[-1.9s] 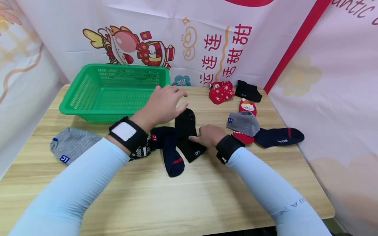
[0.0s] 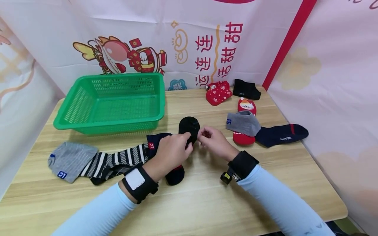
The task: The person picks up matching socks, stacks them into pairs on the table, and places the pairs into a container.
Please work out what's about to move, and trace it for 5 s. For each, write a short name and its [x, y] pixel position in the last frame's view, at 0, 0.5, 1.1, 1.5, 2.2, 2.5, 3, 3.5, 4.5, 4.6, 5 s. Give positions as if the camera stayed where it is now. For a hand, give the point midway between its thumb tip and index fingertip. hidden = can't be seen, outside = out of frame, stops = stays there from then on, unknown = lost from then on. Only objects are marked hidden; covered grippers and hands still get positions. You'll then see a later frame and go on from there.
black cotton sock: [189, 130] [196, 135] [191, 144] [187, 155] [180, 180] [180, 182] [190, 179] stops
navy sock with red stripe: [158, 142] [158, 142] [158, 142] [158, 142] [158, 142] [158, 142] [158, 142] [168, 141] [170, 138] stops
left hand: [186, 143] [194, 136] [178, 128] [161, 141] [156, 168] [157, 173] [162, 155] [168, 156] [178, 182] [176, 183] [172, 182]
right hand: [195, 137] [189, 142] [196, 151] [198, 157] [199, 174] [200, 175] [192, 173] [178, 189] [191, 184] [194, 184] [197, 178]

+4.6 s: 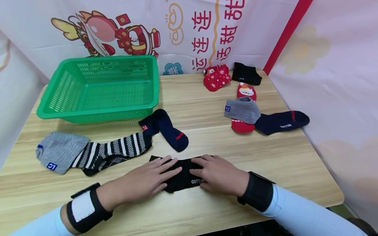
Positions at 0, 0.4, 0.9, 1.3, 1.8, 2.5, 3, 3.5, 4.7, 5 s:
black cotton sock: [246, 74] [246, 74] [246, 74] [246, 74] [246, 74] [242, 72] [252, 65] [252, 62] [191, 103] [185, 115]
right hand: [191, 177] [194, 170] [224, 89] [238, 86] [237, 88] [241, 83] [256, 56] [259, 42] [196, 76] [188, 88]

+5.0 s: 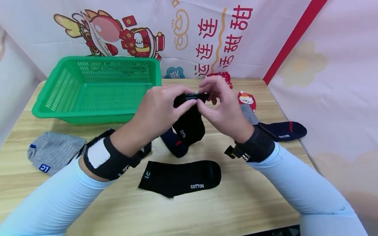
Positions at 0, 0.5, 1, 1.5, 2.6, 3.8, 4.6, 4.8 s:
black cotton sock: [190, 120] [178, 129] [178, 146] [177, 169] [179, 175] [180, 176] [184, 170] [184, 170]
left hand: [193, 97] [179, 100] [155, 116] [149, 148] [154, 166] [155, 167] [180, 189] [176, 188]
right hand: [196, 94] [177, 132] [184, 150] [192, 161] [198, 161] [202, 156] [190, 177] [191, 177]

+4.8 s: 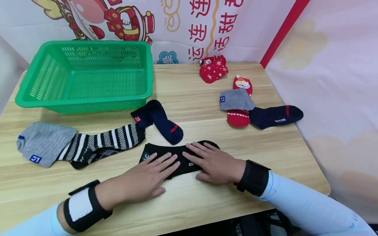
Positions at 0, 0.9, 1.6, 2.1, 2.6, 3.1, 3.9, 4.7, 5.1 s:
black cotton sock: [180, 161] [180, 161] [180, 161] [179, 162] [185, 158] [179, 162] [145, 122] [95, 73] [94, 79]
black cotton sock: [180, 159] [180, 159] [180, 159] [179, 160] [185, 155] [179, 160] [145, 120] [95, 71] [94, 78]
left hand: [171, 177] [166, 174] [163, 165] [164, 163] [177, 164] [162, 161] [108, 117] [60, 67] [62, 71]

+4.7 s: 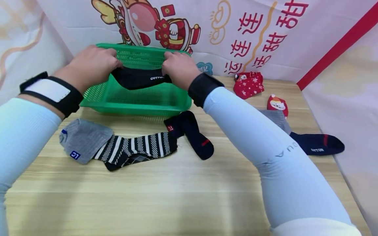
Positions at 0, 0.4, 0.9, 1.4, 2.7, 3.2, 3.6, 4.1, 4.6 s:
black cotton sock: [142, 79] [137, 83] [138, 87] [140, 92] [140, 90] [145, 90] [144, 90] [151, 98] [151, 98]
black cotton sock: [142, 77] [137, 82] [138, 86] [140, 90] [140, 88] [145, 88] [144, 89] [151, 97] [151, 97]
left hand: [112, 70] [110, 73] [116, 80] [112, 88] [122, 89] [137, 91] [130, 92] [142, 91] [150, 109]
right hand: [163, 74] [155, 78] [157, 85] [161, 95] [161, 99] [160, 102] unknown

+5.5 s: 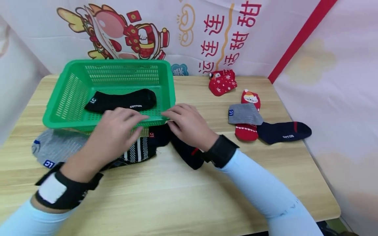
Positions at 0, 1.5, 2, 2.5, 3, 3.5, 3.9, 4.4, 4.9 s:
navy sock with red stripe: [180, 144] [182, 141] [180, 156] [178, 166] [182, 170] [188, 169] [190, 168] stops
left hand: [144, 125] [166, 141] [172, 151] [177, 156] [173, 162] [174, 163] [174, 160] [180, 173] [173, 181]
right hand: [161, 120] [189, 141] [181, 151] [182, 153] [193, 157] [203, 157] [208, 154] [201, 156] [198, 171]

